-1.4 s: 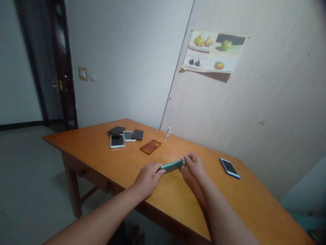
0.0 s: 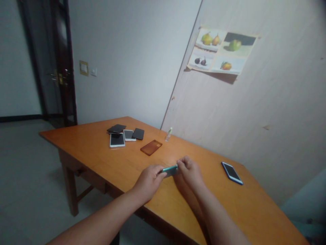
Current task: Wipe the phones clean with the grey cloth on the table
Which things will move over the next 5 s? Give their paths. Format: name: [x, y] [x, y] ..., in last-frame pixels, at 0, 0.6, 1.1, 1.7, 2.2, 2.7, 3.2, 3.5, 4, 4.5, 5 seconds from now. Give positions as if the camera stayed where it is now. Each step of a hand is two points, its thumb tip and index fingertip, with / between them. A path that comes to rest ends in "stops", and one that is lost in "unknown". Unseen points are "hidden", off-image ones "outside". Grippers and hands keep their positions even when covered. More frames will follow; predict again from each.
teal smartphone: [172, 170] [165, 171] [174, 169] stops
small grey cloth: [177, 166] [165, 168] [194, 165] [188, 163] [186, 162] [193, 158] [185, 165] [184, 165] [183, 165] [183, 164] [187, 159]
right hand: [179, 162]/[179, 167] [171, 165]/[171, 169] [196, 157]/[196, 164] [188, 159]/[190, 162] [185, 159]/[186, 164] [195, 158]/[194, 162] [187, 161]/[189, 163] [186, 161]/[186, 159] [185, 162]/[184, 165] [186, 159]/[185, 162] [189, 158]/[187, 160]

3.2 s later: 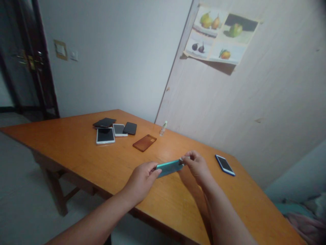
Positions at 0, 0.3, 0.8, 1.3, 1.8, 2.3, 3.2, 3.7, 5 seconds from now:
teal smartphone: [169, 168] [169, 168] [169, 168] [168, 166] [168, 166] [168, 166] [169, 166] [168, 166] [182, 156]
small grey cloth: [181, 161] [180, 161] [179, 162] [179, 159] [183, 155] [179, 159] [182, 157] [174, 159] [184, 155]
left hand: [160, 171]/[159, 176] [160, 170]/[159, 176] [160, 171]/[160, 175] [160, 171]/[160, 175] [159, 169]/[158, 174] [159, 169]/[159, 174] [160, 170]/[161, 174] [160, 171]/[162, 173] [182, 149]/[181, 151]
right hand: [183, 157]/[185, 159] [182, 157]/[182, 155] [181, 158]/[180, 161] [182, 155]/[181, 158] [185, 154]/[183, 156] [181, 157]/[180, 159] [182, 156]/[180, 159] [176, 159]/[174, 161] [186, 151]/[183, 155]

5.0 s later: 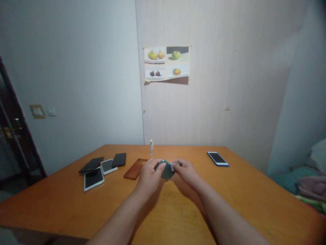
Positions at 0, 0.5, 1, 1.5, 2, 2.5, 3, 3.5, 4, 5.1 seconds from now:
teal smartphone: [168, 171] [174, 164] [173, 162] [171, 159] [172, 161] [172, 163] [170, 168] [171, 164] stops
small grey cloth: [173, 167] [179, 157] [177, 156] [178, 160] [180, 155] [178, 157] [169, 162] [176, 158] [177, 157] [179, 157]
left hand: [165, 164]/[166, 166] [178, 160]/[174, 156] unknown
right hand: [172, 164]/[172, 168] [178, 156]/[178, 159] [178, 155]/[178, 159] [177, 156]/[178, 160] [181, 153]/[180, 156] [178, 156]/[177, 159] [175, 159]/[174, 162] [177, 158]/[176, 161] stops

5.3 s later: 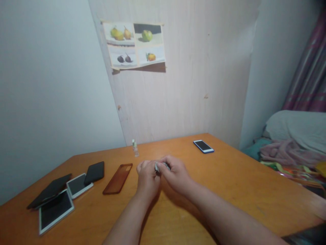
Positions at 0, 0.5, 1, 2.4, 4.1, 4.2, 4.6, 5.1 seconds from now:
teal smartphone: [158, 171] [160, 166] [159, 165] [156, 176] hidden hidden [157, 170] [159, 168]
small grey cloth: [156, 167] [164, 159] [165, 157] [154, 169] [155, 167] [160, 160] [157, 164] [159, 163]

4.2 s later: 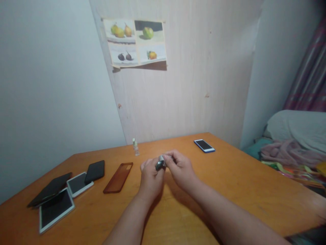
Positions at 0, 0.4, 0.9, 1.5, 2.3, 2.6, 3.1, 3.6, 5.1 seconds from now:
teal smartphone: hidden [158, 169] [160, 167] [162, 163] [170, 164] [171, 165] [170, 164] [170, 165] [168, 169]
small grey cloth: [161, 159] [158, 163] [160, 162] [172, 158] [181, 151] [181, 154] [180, 155] [178, 156] [170, 160]
right hand: [166, 157]/[163, 160] [164, 161]/[160, 162] [163, 163]/[157, 161] [169, 160]/[169, 162] [181, 150]/[180, 151] [180, 151]/[181, 154] [178, 153]/[178, 156] [178, 155]/[177, 156] [170, 160]/[168, 160]

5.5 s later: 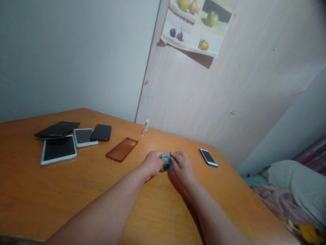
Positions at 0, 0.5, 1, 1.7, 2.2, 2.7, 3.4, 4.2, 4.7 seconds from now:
teal smartphone: [167, 163] [168, 161] [169, 158] [167, 156] stops
small grey cloth: [170, 157] [171, 158] [175, 160] [172, 164] [165, 164] [172, 158] [168, 161] [167, 160] hidden
left hand: [169, 160]/[166, 163] [168, 160]/[165, 162] [166, 159]/[163, 161] [162, 157]/[160, 159] [163, 157]/[161, 160] [165, 159]/[163, 162] [165, 158]/[162, 161] [163, 156]/[161, 159] [163, 155]/[161, 159]
right hand: [174, 157]/[170, 154] [172, 161]/[169, 153] [174, 166]/[172, 154] [171, 168]/[168, 159] [168, 170]/[166, 158] [171, 165]/[172, 154] [171, 169]/[170, 156] [169, 179]/[166, 160] [167, 181]/[164, 162]

